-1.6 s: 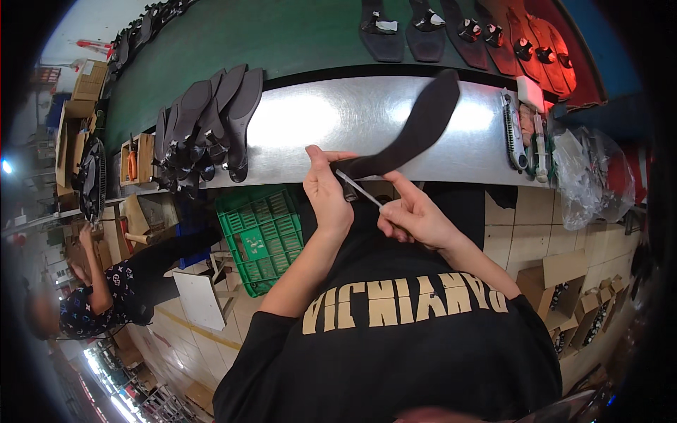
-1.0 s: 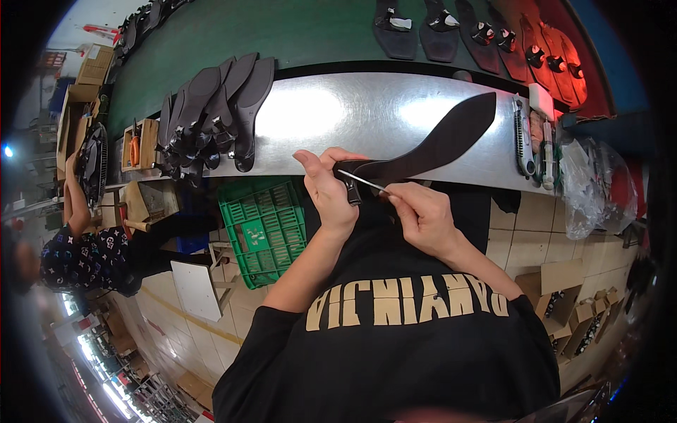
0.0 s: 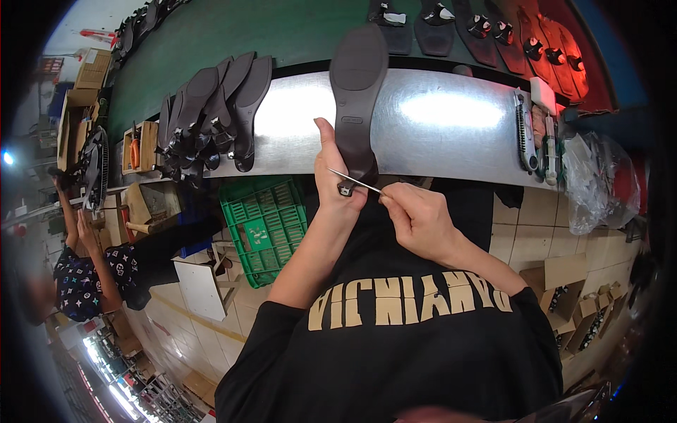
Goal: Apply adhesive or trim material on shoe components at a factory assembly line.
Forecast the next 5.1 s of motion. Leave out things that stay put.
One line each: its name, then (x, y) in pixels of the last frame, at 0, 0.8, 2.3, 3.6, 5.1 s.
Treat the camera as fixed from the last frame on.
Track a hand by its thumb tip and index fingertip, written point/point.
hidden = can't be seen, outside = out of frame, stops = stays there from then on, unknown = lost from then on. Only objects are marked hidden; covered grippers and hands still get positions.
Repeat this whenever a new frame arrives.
wooden-handled metal awl: (376, 190) (478, 121) (493, 100) (498, 119) (498, 119)
black high-heeled shoe sole: (391, 23) (391, 23) (440, 156) (384, 217) (425, 191)
left hand: (314, 123)/(357, 132) (140, 132)/(141, 140) (384, 154)/(389, 130) (330, 209)/(325, 194) (378, 186)/(382, 158)
right hand: (387, 201)/(389, 197) (493, 136)/(488, 125) (504, 121)/(508, 123) (411, 205)/(406, 199) (421, 212)/(426, 171)

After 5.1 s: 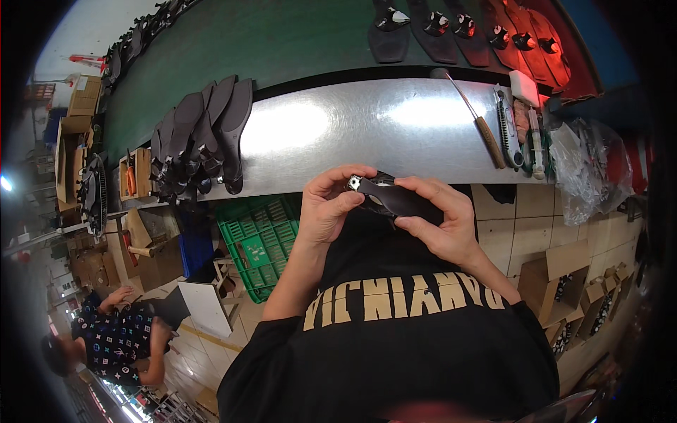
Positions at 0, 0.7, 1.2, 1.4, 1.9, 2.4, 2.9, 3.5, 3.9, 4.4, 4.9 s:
wooden-handled metal awl: (476, 117) (476, 117) (476, 117) (476, 117) (476, 117) (476, 117) (476, 117) (476, 117) (476, 117) (475, 112) (380, 198)
black high-heeled shoe sole: (402, 201) (404, 208) (393, 212) (393, 211) (399, 210) (398, 207) (399, 206) (399, 210) (402, 208) (364, 118) (379, 116)
left hand: (359, 199)/(360, 172) (360, 211)/(362, 184) (351, 215)/(354, 188) (349, 222)/(359, 197) (359, 203)/(372, 175) (363, 206)/(372, 178) (365, 200)/(376, 176) (359, 200)/(375, 188) (378, 200)/(381, 195) (302, 155)/(311, 150) (335, 153)/(350, 154)
right hand: (401, 221)/(402, 181) (402, 225)/(396, 186) (396, 227)/(393, 194) (393, 228)/(392, 196) (399, 214)/(395, 200) (396, 224)/(390, 210) (393, 228)/(393, 212) (402, 214)/(408, 189) (399, 211)/(403, 198) (467, 110)/(470, 85) (393, 201)/(385, 162)

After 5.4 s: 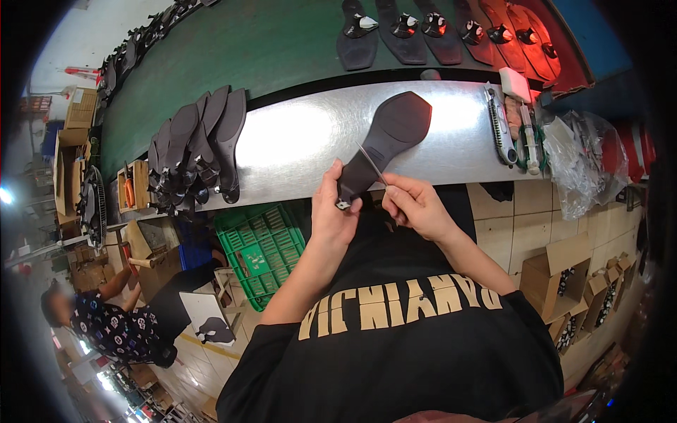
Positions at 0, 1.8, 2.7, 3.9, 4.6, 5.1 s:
wooden-handled metal awl: (385, 182) (400, 181) (466, 119) (471, 125) stops
black high-heeled shoe sole: (381, 143) (186, 118) (155, 139) stops
black high-heeled shoe sole: (358, 34) (358, 34) (349, 30) (395, 190) (397, 193) (406, 201)
left hand: (331, 163)/(347, 170) (154, 158)/(161, 149) (357, 36)/(340, 22) (342, 189)/(341, 159) (348, 195)/(347, 163) (351, 211)/(360, 179)
right hand: (390, 195)/(375, 176) (404, 187)/(402, 193) (472, 132)/(470, 105) (407, 213)/(402, 172) (407, 215)/(399, 177) (407, 216)/(398, 182)

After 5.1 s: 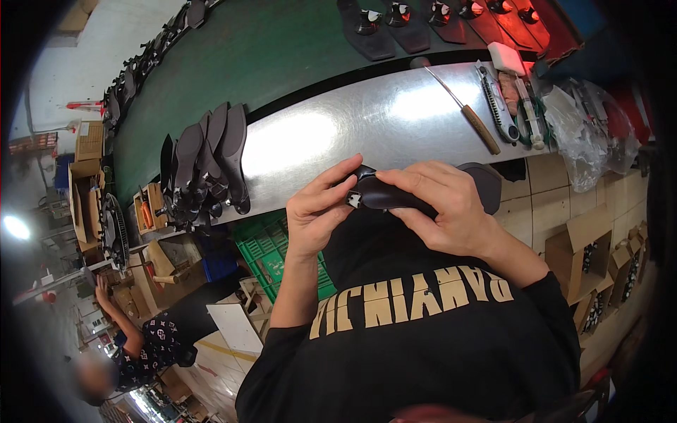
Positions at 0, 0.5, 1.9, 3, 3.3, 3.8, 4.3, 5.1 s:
wooden-handled metal awl: (463, 108) (463, 108) (463, 108) (463, 108) (463, 108) (463, 108) (402, 162) (373, 210)
black high-heeled shoe sole: (402, 194) (407, 197) (395, 198) (399, 210) (398, 209) (384, 206) (344, 141) (366, 150)
left hand: (351, 210)/(354, 178) (352, 197)/(364, 168) (355, 197)/(364, 168) (367, 199)/(372, 198) (367, 201)/(371, 201) (322, 191)/(335, 189) (317, 177)/(332, 170) (299, 173)/(338, 171)
right hand: (405, 208)/(390, 176) (401, 206)/(390, 192) (387, 215)/(387, 204) (392, 213)/(393, 200) (391, 206)/(393, 200) (391, 155)/(384, 146) (415, 176)/(402, 165) (382, 212)/(368, 187)

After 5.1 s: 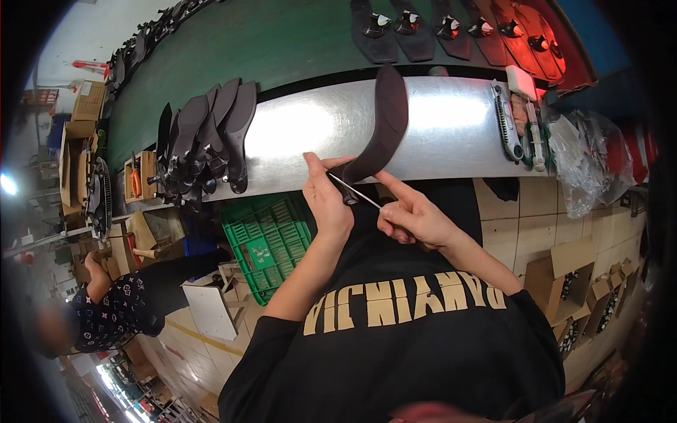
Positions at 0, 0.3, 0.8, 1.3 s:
wooden-handled metal awl: (376, 205) (397, 192) (358, 222) (362, 193)
black high-heeled shoe sole: (383, 143) (390, 140) (389, 138) (336, 126)
left hand: (307, 157)/(346, 162) (281, 176)/(339, 171) (257, 171)/(321, 162) (304, 135)/(337, 156)
right hand: (385, 209)/(372, 182) (394, 191)/(374, 185) (382, 221)/(368, 220) (374, 202)/(376, 200)

